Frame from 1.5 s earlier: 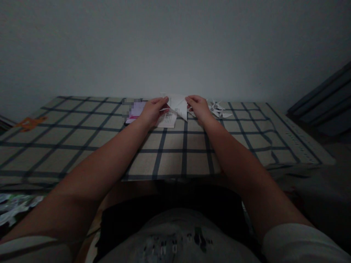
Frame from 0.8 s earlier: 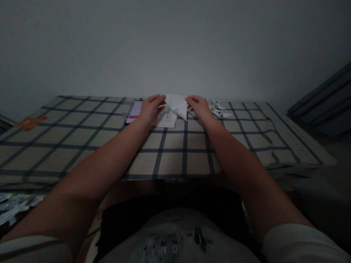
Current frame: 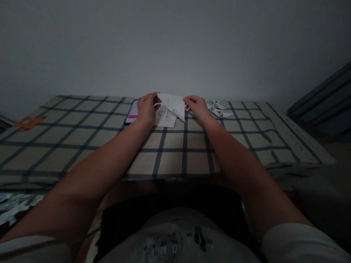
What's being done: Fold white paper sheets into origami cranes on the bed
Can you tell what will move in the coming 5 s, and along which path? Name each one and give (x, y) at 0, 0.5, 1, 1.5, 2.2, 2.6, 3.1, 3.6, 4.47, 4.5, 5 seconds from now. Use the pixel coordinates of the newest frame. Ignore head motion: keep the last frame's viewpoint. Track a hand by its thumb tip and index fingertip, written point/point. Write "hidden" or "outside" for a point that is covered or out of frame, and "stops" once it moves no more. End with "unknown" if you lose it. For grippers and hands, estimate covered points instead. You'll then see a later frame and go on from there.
white printed paper sheet: (173, 104) (175, 103) (173, 104) (175, 100) (177, 98) (179, 96) (180, 96) (182, 95) (184, 96) (184, 97) (175, 103)
left hand: (158, 92)/(157, 97) (178, 104)/(173, 109) (174, 107)/(173, 107) (175, 102)/(173, 107) (177, 102)/(174, 110) (177, 104)/(175, 111) (178, 108)/(175, 113) (178, 111)/(177, 114) (178, 105)/(179, 106) (177, 103)/(178, 105) (173, 101)/(171, 107)
right hand: (183, 98)/(183, 101) (183, 97)/(184, 100) (181, 94)/(182, 107) (182, 98)/(184, 108) (184, 96)/(186, 107) (185, 95)/(188, 106) (187, 94)/(190, 105) (190, 94)/(192, 105) (190, 91)/(192, 103) (189, 92)/(191, 103) (181, 97)/(186, 108)

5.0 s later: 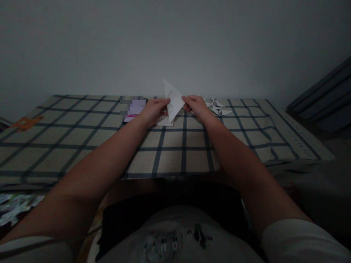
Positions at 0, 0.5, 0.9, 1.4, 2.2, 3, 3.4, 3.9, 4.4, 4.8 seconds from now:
left hand: (172, 100)/(170, 105) (171, 99)/(167, 105) (171, 101)/(168, 104) (170, 102)/(170, 99) (178, 104)/(179, 105) (164, 93)/(170, 95) (167, 95)/(171, 98) (174, 102)/(175, 99) (177, 109)/(177, 95) (177, 106)/(177, 102)
right hand: (180, 95)/(185, 106) (181, 97)/(184, 105) (181, 95)/(182, 102) (181, 97)/(182, 102) (174, 96)/(178, 106) (186, 100)/(186, 105) (183, 106)/(179, 105) (171, 110)/(173, 110) (174, 110)/(174, 108) (175, 105)/(177, 111)

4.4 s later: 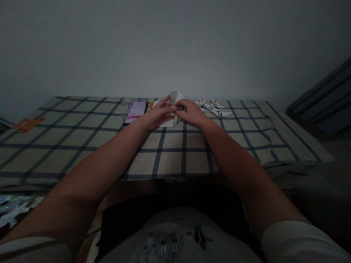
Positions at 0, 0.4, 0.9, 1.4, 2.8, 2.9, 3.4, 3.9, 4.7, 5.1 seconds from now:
white printed paper sheet: (175, 100) (176, 105) (172, 102) (175, 107) (173, 112) (173, 113) (173, 114) (172, 114) (175, 103) (175, 104)
left hand: (177, 110)/(177, 97) (177, 108)/(177, 103) (172, 103)/(171, 102) (176, 108)/(175, 104) (174, 105)/(173, 107) (174, 106)/(173, 107) (175, 107)/(173, 108) (174, 106)/(173, 107) (174, 103)/(174, 107) (175, 105)/(176, 109)
right hand: (174, 112)/(174, 110) (175, 106)/(177, 112) (176, 101)/(179, 109) (177, 100)/(182, 107) (177, 104)/(180, 110) (177, 103)/(179, 108) (176, 104)/(180, 111) (176, 104)/(179, 112) (179, 102)/(181, 107) (179, 101)/(181, 105)

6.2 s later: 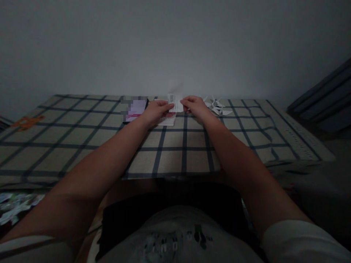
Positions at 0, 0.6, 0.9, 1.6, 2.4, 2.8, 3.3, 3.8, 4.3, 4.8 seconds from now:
white printed paper sheet: (175, 97) (173, 99) (173, 99) (173, 104) (174, 110) (174, 110) (175, 111) (175, 111) (177, 108) (173, 104)
left hand: (175, 105)/(175, 107) (172, 98)/(170, 103) (171, 99)/(168, 104) (171, 100)/(169, 105) (173, 101)/(171, 105) (173, 101)/(171, 106) (171, 99)/(170, 102) (169, 99)/(168, 102) (176, 104)/(173, 109) (172, 100)/(169, 106)

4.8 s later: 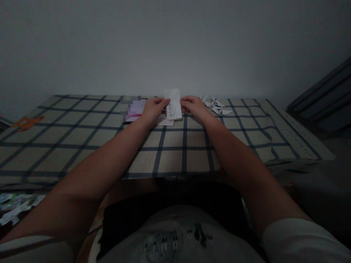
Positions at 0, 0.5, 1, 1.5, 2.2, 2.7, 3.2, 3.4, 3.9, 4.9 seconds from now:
white printed paper sheet: (173, 104) (174, 101) (173, 99) (175, 96) (173, 95) (172, 95) (176, 93) (176, 93) (173, 99) (177, 100)

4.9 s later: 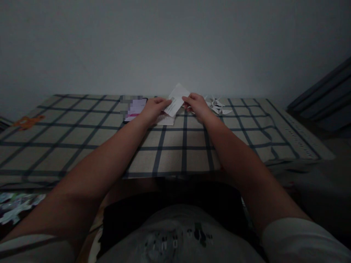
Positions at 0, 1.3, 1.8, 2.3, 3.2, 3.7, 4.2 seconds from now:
white printed paper sheet: (177, 99) (176, 111) (175, 106) (177, 106) (177, 111) (175, 108) (179, 101)
left hand: (172, 101)/(169, 105) (173, 104)/(173, 103) (169, 99)/(168, 100) (170, 99)/(167, 101) (172, 105)/(172, 104) (169, 104)/(169, 103) (158, 92)/(158, 92)
right hand: (182, 98)/(184, 102) (177, 103)/(177, 105) (183, 102)/(182, 103) (183, 99)/(182, 99) (175, 105)/(174, 107) (178, 103)/(177, 106) (184, 95)/(184, 98)

